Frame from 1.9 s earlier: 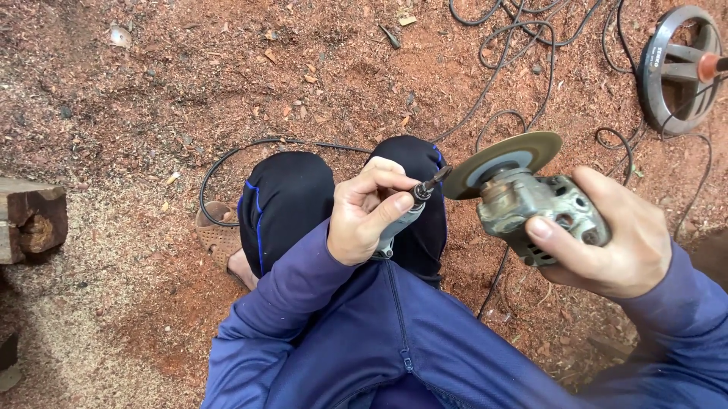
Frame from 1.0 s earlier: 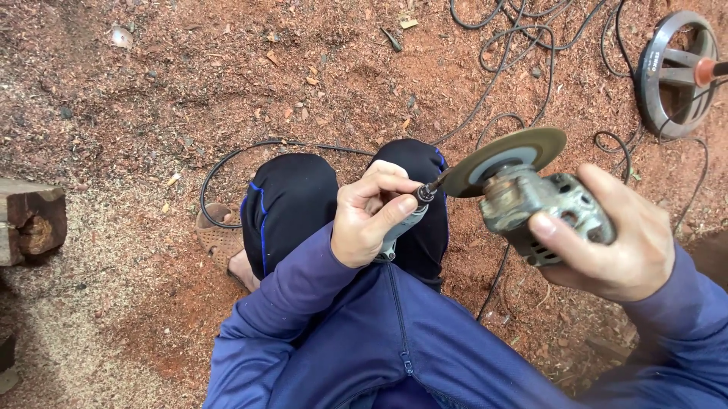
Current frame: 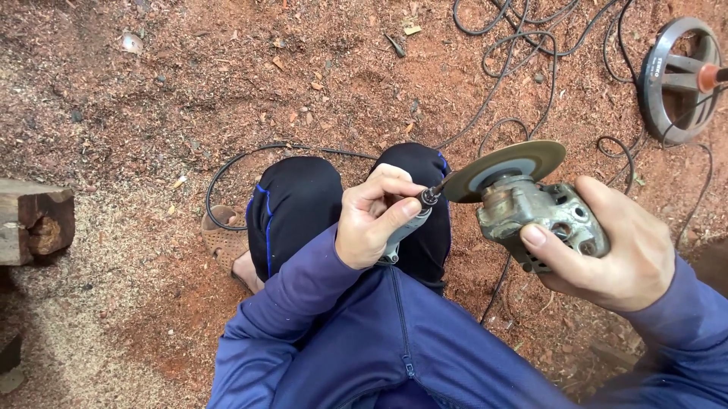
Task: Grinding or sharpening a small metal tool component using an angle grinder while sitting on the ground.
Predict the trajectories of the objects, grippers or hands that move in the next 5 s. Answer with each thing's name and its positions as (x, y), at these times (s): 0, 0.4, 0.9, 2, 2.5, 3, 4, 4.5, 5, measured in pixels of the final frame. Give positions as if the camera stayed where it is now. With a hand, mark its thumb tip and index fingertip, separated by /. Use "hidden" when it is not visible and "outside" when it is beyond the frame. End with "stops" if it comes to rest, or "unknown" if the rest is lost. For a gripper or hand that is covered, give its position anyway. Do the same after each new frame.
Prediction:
angle grinder with gold disc: (528, 211) (531, 206) (543, 205) (530, 202) (534, 206) (561, 184) (554, 196) (528, 214) (531, 205)
right hand: (544, 255)/(530, 231) (555, 265)/(544, 222) (558, 258)/(560, 222) (540, 249)/(543, 220) (548, 256)/(556, 222) (548, 232)/(605, 175) (546, 236)/(593, 188) (539, 245)/(534, 231) (545, 255)/(550, 216)

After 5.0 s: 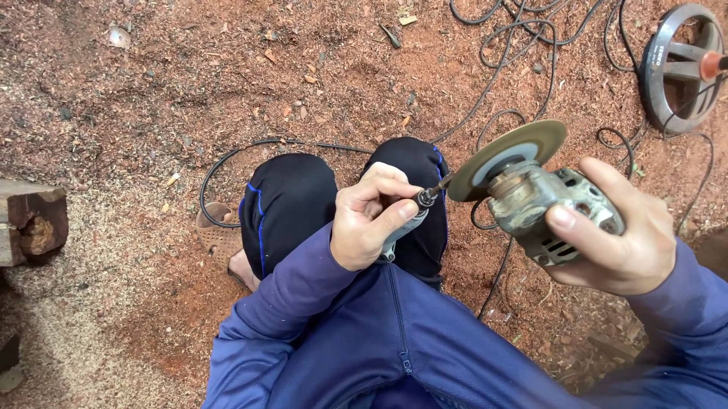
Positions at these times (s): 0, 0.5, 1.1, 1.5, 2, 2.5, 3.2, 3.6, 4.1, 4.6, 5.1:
angle grinder with gold disc: (535, 202) (556, 199) (546, 186) (627, 132) (465, 101) (461, 104) (631, 110) (533, 166) (523, 158) (530, 159) (528, 169)
gray die grinder with metal bit: (407, 220) (408, 220) (408, 221) (406, 219) (409, 213) (418, 213) stops
left hand: (414, 209)/(417, 197) (413, 209)/(416, 197) (413, 210)/(418, 197) (407, 199)/(422, 189) (414, 188)/(421, 184) (418, 187)/(432, 177) (413, 184)/(420, 175) (413, 186)/(416, 174) (415, 188)/(419, 176) (418, 190)/(421, 180) (418, 193)/(420, 182)
right hand: (549, 253)/(554, 215) (549, 233)/(597, 193) (539, 233)/(581, 179) (652, 140)/(647, 52) (506, 89)/(469, 39) (501, 90)/(463, 41) (563, 148)/(723, 66) (488, 203)/(596, 170) (485, 199)/(580, 151) (489, 202)/(592, 153) (493, 210)/(587, 161)

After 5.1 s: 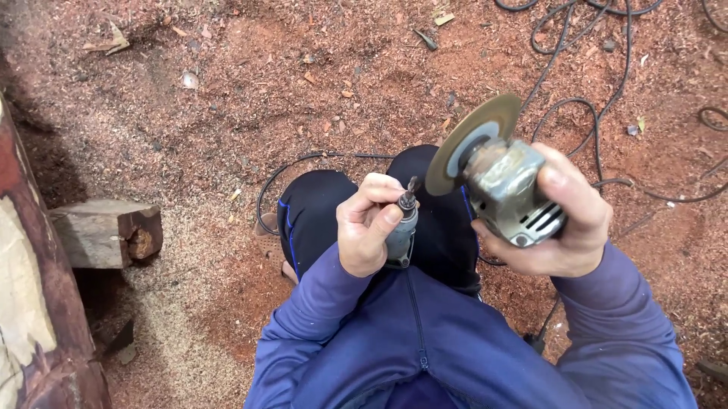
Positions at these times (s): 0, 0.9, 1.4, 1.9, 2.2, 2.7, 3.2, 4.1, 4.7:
angle grinder with gold disc: (503, 184) (512, 190) (502, 189) (510, 181) (505, 187) (518, 174) (511, 195) (510, 189) (510, 183)
right hand: (484, 225)/(544, 177) (497, 230)/(551, 182) (493, 231)/(543, 179) (494, 231)/(544, 171) (493, 235)/(539, 174) (498, 228)/(556, 159) (493, 221)/(546, 192) (496, 222)/(548, 183) (492, 216)/(548, 180)

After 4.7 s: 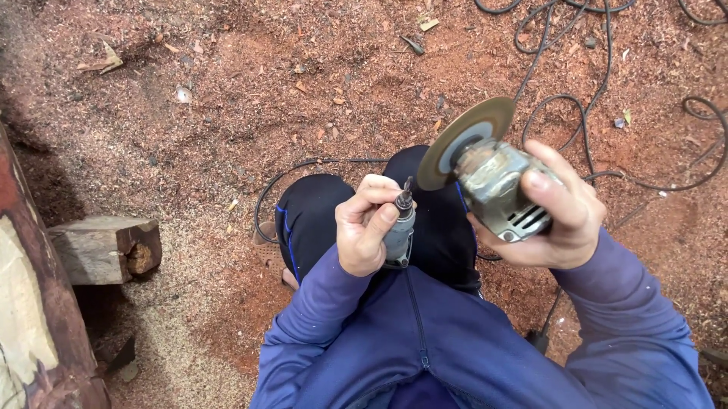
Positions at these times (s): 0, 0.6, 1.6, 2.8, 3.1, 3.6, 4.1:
angle grinder with gold disc: (496, 182) (491, 187) (507, 176) (489, 196) (496, 186) (499, 192) (489, 194)
right hand: (481, 214)/(531, 177) (485, 222)/(528, 176) (499, 228)/(543, 165) (482, 228)/(521, 200) (487, 226)/(531, 181) (486, 224)/(533, 192) (483, 226)/(526, 188)

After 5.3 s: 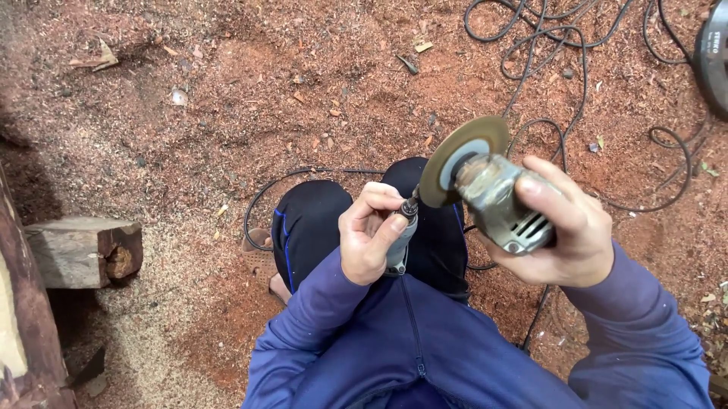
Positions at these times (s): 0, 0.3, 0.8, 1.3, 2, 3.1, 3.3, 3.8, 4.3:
angle grinder with gold disc: (495, 195) (498, 195) (528, 183) (523, 191) (506, 196) (498, 201) (496, 193) (497, 202) (517, 193)
right hand: (493, 237)/(529, 185) (497, 241)/(530, 183) (505, 231)/(568, 175) (498, 231)/(562, 193) (488, 233)/(540, 194) (493, 237)/(533, 195) (490, 233)/(531, 190) (489, 235)/(526, 201) (494, 235)/(551, 193)

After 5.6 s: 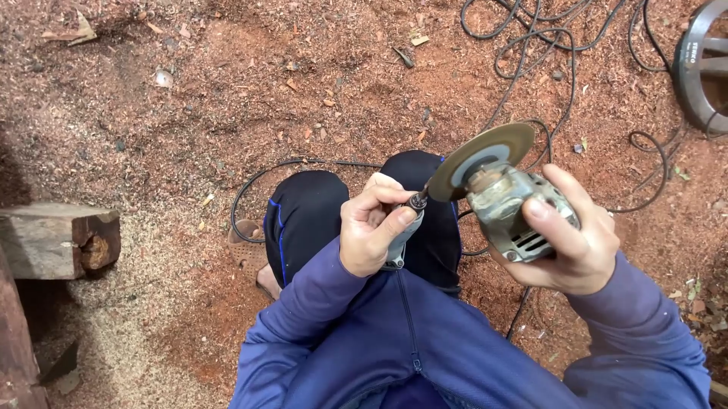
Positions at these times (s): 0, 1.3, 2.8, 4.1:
angle grinder with gold disc: (504, 202) (509, 186) (507, 190) (493, 191)
left hand: (412, 215)/(411, 201) (411, 215)/(411, 201) (412, 216)/(411, 202) (400, 206)/(401, 196)
right hand: (500, 237)/(533, 201) (505, 236)/(544, 173) (503, 233)/(547, 176) (470, 227)/(530, 186)

